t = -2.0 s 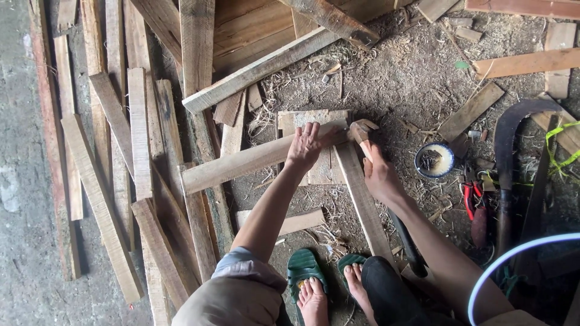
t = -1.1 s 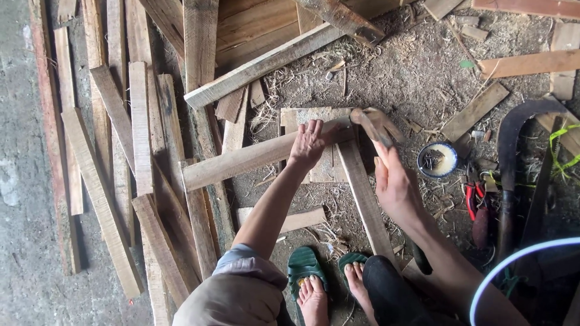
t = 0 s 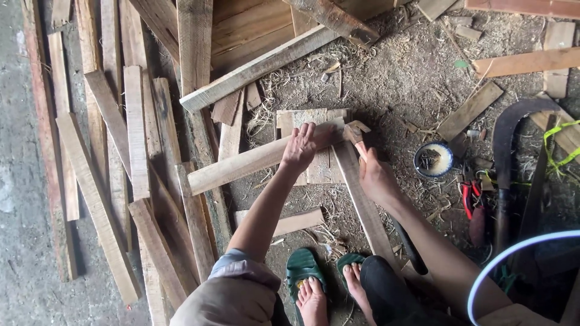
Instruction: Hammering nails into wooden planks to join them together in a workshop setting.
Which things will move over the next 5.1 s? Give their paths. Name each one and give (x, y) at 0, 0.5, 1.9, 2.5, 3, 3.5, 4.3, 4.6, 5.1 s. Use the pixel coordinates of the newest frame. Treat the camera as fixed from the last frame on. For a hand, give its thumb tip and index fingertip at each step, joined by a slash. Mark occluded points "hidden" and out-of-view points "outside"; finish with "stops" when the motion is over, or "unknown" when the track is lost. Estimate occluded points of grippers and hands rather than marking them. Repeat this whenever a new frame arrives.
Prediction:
left hand: (308, 150)/(312, 148) (290, 116)/(293, 108) (297, 93)/(298, 88) (318, 111)/(318, 107) (333, 132)/(332, 129) (337, 128)/(336, 126) (335, 129)/(335, 128) (336, 131)/(336, 131) (344, 133)/(342, 133)

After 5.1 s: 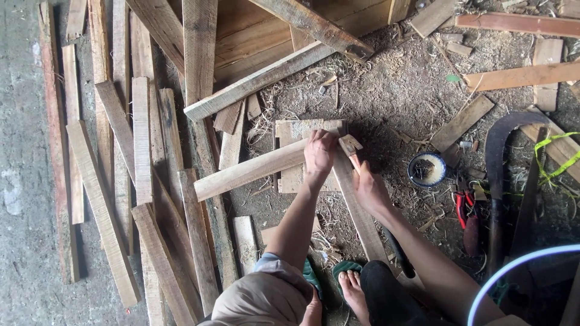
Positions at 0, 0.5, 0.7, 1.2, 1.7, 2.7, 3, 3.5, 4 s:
claw hammer: (356, 163) (356, 161) (357, 157) (354, 161) (354, 159) (357, 160) (361, 163) (344, 153) (355, 158)
left hand: (337, 140)/(336, 141) (333, 141)/(333, 141) (334, 140)/(334, 141) (334, 143)/(333, 144) (334, 142)/(332, 144) (334, 162)/(334, 144) (333, 168)/(332, 149) stops
right hand: (352, 176)/(358, 169) (352, 174)/(354, 173) (354, 169)/(353, 166) (352, 169)/(353, 166) (352, 168)/(355, 166) (353, 176)/(358, 172) (360, 176)/(364, 176) (347, 164)/(349, 157) (355, 173)/(359, 162)

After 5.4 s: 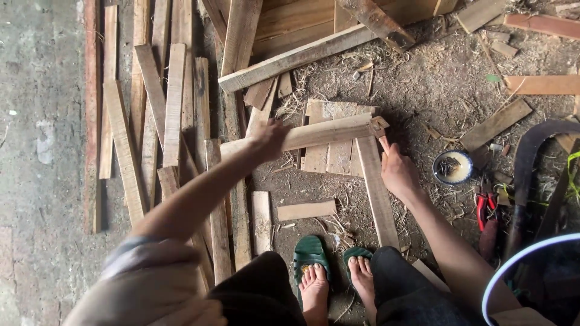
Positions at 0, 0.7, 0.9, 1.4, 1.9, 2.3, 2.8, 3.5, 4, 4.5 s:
left hand: (274, 149)/(291, 125) (253, 159)/(263, 129) (249, 159)/(264, 127) (246, 160)/(264, 127) (246, 159)/(263, 128) (245, 158)/(263, 128) (244, 153)/(263, 126) (244, 152)/(263, 127) (251, 161)/(264, 135) (257, 167)/(266, 137)

